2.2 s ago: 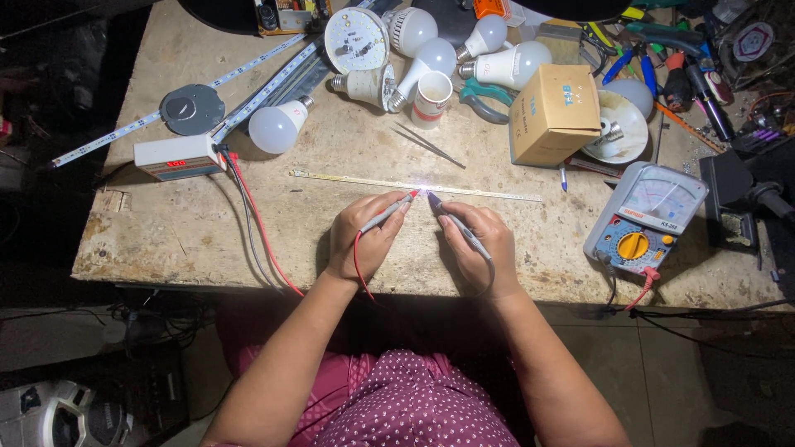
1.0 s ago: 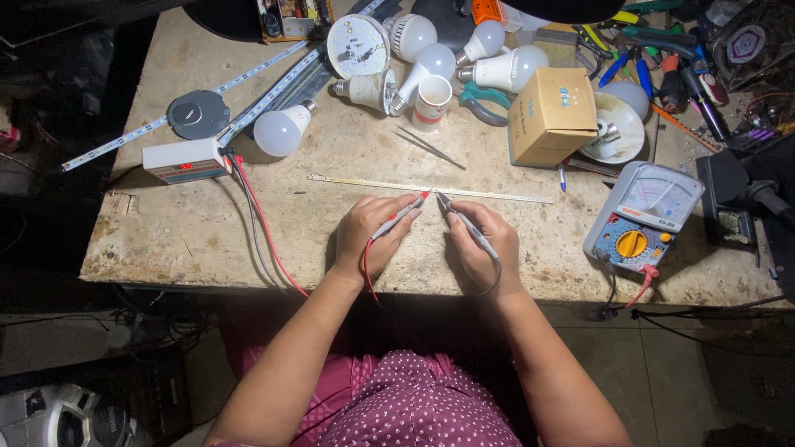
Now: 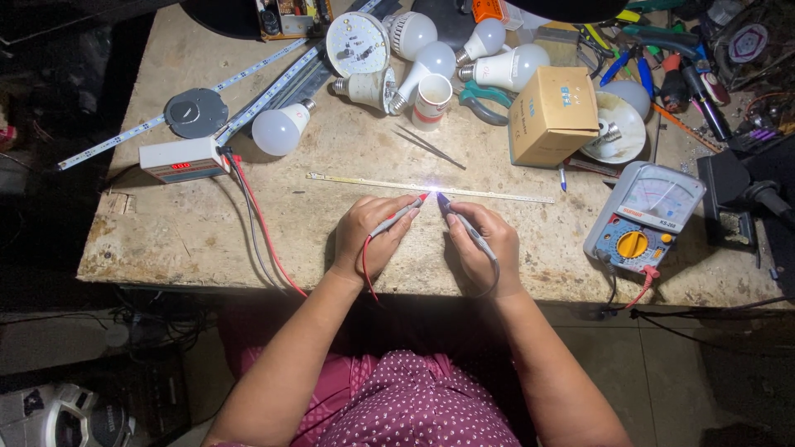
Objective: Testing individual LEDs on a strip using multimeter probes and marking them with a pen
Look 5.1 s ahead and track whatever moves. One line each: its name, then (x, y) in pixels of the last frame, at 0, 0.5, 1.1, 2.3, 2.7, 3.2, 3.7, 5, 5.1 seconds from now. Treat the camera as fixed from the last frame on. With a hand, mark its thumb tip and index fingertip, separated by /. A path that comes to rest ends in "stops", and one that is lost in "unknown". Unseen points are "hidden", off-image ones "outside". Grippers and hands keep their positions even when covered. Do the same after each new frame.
red-tipped test probe: (397, 216) (394, 214) (392, 213) (390, 213) (381, 208) stops
left hand: (415, 212)/(418, 198) (413, 208)/(416, 196) (409, 207)/(412, 196) (410, 208)/(412, 197) (402, 202)/(405, 191) stops

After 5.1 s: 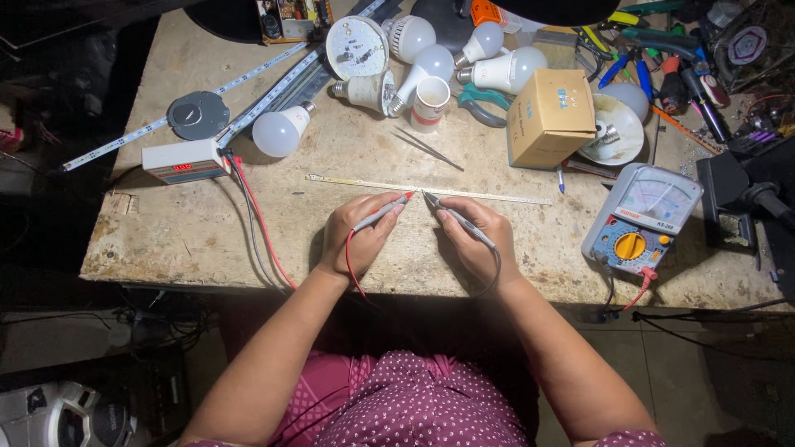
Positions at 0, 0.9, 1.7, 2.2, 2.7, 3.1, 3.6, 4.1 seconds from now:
red-tipped test probe: (380, 212) (381, 214) (383, 216) (386, 217) (407, 217) (426, 218) stops
black-tipped test probe: (461, 220) (451, 229) (455, 227) (456, 227) (480, 221) (501, 220) stops
thin LED strip: (427, 190) (427, 190) (427, 190) (431, 190) (447, 193) (463, 191) stops
left hand: (401, 205)/(402, 195) (398, 207)/(401, 195) (401, 209)/(404, 199) (403, 212)/(406, 201) (421, 215)/(422, 202) (439, 215)/(440, 201) stops
right hand: (441, 212)/(440, 201) (436, 219)/(435, 209) (436, 218)/(438, 207) (438, 216)/(439, 208) (458, 215)/(455, 204) (478, 213)/(475, 202) stops

